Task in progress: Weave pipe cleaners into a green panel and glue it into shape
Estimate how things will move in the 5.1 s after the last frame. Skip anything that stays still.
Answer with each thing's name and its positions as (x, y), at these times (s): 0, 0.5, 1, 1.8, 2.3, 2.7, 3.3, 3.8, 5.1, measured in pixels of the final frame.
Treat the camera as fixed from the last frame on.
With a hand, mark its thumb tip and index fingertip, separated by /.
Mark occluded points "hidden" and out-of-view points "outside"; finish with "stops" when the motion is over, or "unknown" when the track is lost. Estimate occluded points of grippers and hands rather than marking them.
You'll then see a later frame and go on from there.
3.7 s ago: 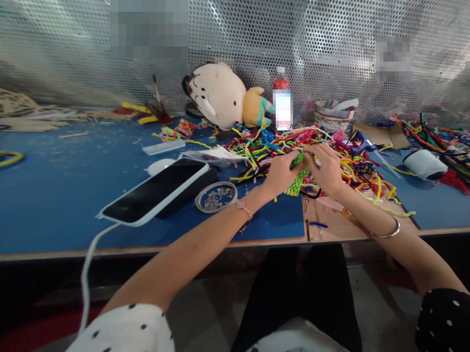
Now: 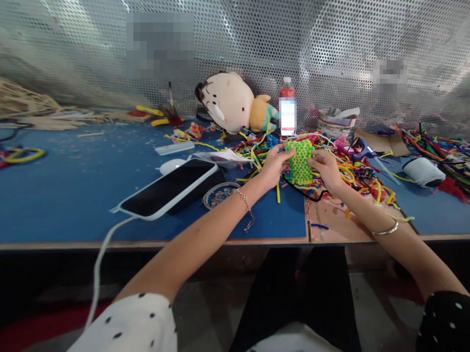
green and yellow woven pipe cleaner panel: (300, 162) (303, 168) (305, 173) (307, 173) (307, 175) (306, 171) (310, 175) (310, 175) (318, 161)
left hand: (295, 151)/(290, 149) (303, 159)/(302, 157) (308, 165)/(309, 163) (309, 167)/(308, 165) (306, 167)/(300, 166) (310, 164)/(306, 164) (305, 164)/(313, 165) (306, 163)/(314, 165) (313, 161)/(307, 163)
right hand: (306, 160)/(307, 157) (313, 157)/(303, 155) (307, 158)/(301, 161) (309, 157)/(304, 157) (309, 159)/(300, 165) (311, 158)/(306, 162) (312, 166)/(312, 168) (312, 169)/(303, 158) (308, 157)/(310, 146)

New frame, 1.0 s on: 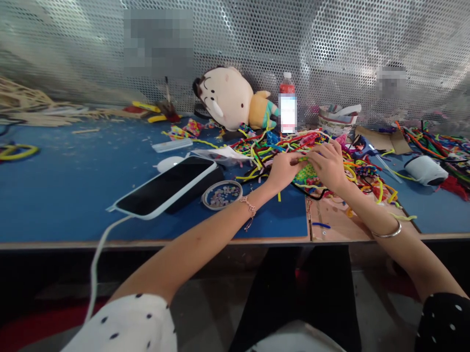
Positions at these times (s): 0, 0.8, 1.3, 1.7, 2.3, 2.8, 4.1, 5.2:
green and yellow woven pipe cleaner panel: (305, 171) (308, 171) (308, 173) (307, 169) (312, 173) (311, 173) (320, 158) (313, 162)
left hand: (309, 163)/(310, 161) (310, 165)/(309, 162) (307, 165)/(300, 164) (311, 162)/(308, 162) (306, 162)/(314, 163) (307, 161)/(316, 163) (315, 159)/(309, 161) (309, 161)/(302, 168)
right hand: (309, 156)/(302, 159) (310, 155)/(305, 155) (310, 157)/(301, 163) (312, 155)/(307, 160) (313, 164)/(314, 166) (314, 167)/(304, 156) (310, 154)/(312, 143) (306, 159)/(312, 141)

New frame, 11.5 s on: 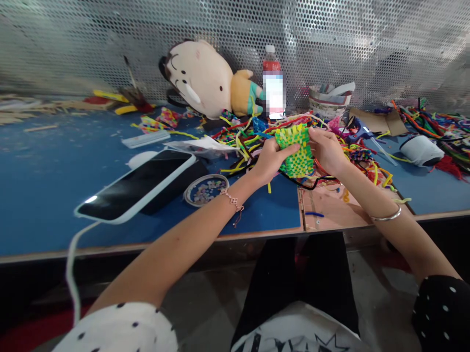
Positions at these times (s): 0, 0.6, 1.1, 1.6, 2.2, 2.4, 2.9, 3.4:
left hand: (304, 144)/(301, 141) (304, 149)/(303, 146) (303, 152)/(302, 151) (303, 152)/(301, 150) (302, 153)/(298, 154) (302, 152)/(299, 153) (301, 151)/(301, 150) (301, 149)/(302, 147)
right hand: (305, 128)/(300, 137) (300, 134)/(303, 140) (295, 142)/(301, 146) (298, 139)/(302, 144) (298, 140)/(302, 145) (299, 139)/(302, 144) (300, 135)/(300, 141) (303, 129)/(295, 139)

